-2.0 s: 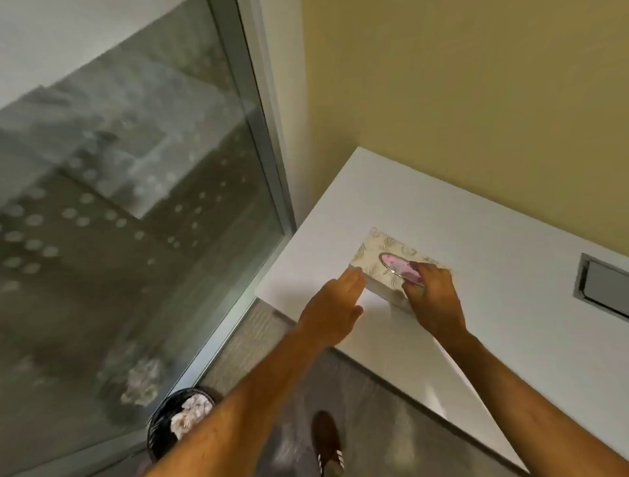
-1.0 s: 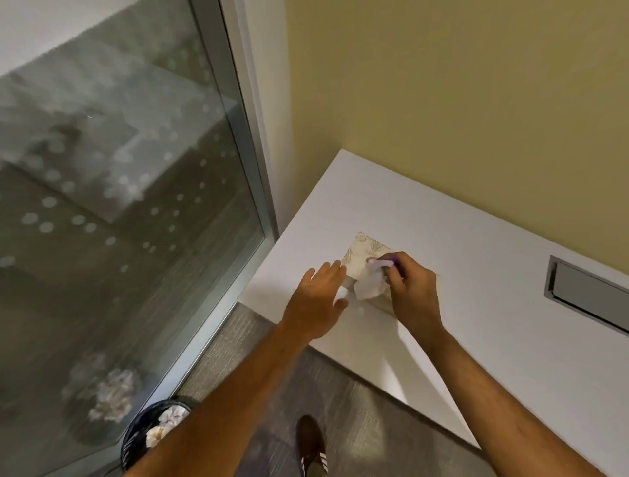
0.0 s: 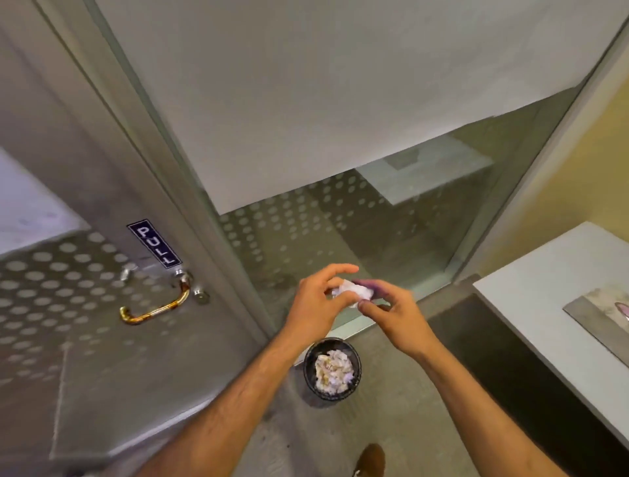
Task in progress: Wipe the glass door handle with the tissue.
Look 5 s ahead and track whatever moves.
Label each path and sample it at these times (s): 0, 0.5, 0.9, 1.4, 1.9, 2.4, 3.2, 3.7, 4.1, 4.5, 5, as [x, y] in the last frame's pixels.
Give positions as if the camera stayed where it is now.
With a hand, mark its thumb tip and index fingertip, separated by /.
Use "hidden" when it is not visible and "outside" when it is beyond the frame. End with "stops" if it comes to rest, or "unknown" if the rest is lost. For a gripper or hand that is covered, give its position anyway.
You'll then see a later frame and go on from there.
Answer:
white paper tissue: [353, 291] [223, 288] [162, 272] [151, 269] [155, 271] [151, 252] [195, 290] [192, 284] [184, 284] [183, 290] [184, 292]
left hand: [356, 299]/[359, 273] [207, 280]/[210, 277] [105, 247]/[127, 212] [117, 251]/[135, 214] [118, 250]/[133, 212] [116, 245]/[134, 208] [118, 254]/[131, 212] stops
right hand: [357, 305]/[353, 287] [229, 288]/[228, 281] [166, 276]/[171, 263] [143, 266]/[149, 266] [151, 263]/[156, 266] [144, 244]/[147, 248] [186, 287]/[198, 281] [186, 281]/[194, 282] [184, 280]/[187, 278] [184, 293]/[179, 289] [191, 292]/[179, 291]

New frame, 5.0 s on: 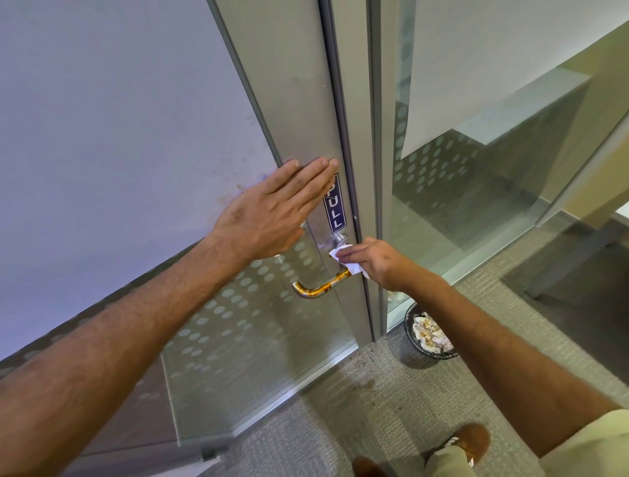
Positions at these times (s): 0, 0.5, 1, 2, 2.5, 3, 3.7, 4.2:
white paper tissue: [347, 259] [342, 273] [342, 275] [287, 286] [288, 310] [355, 273] [329, 256] [333, 263]
right hand: [361, 256]/[343, 258] [345, 278]/[334, 272] [353, 272]/[344, 263] [309, 303]/[297, 298] [303, 301]/[291, 301] [361, 265]/[358, 257] [331, 265]/[338, 254] [328, 264]/[333, 259]

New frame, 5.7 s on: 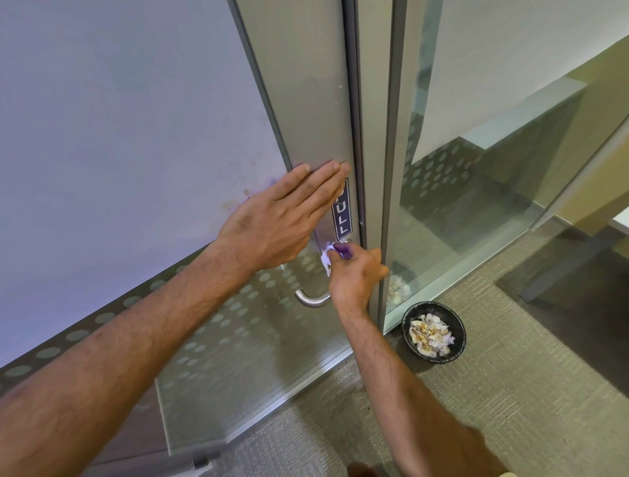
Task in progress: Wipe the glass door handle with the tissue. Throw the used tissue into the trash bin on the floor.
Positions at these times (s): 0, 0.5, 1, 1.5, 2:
white paper tissue: [329, 258] [338, 247] [359, 257] [413, 266] [479, 285]
left hand: [313, 214]/[345, 167] [311, 216]/[345, 167] [313, 222]/[344, 171] [334, 265]/[350, 203] [452, 303]/[431, 261]
right hand: [330, 250]/[332, 248] [336, 238]/[339, 233] [361, 252]/[363, 248] [417, 269]/[409, 262] [494, 292]/[480, 278]

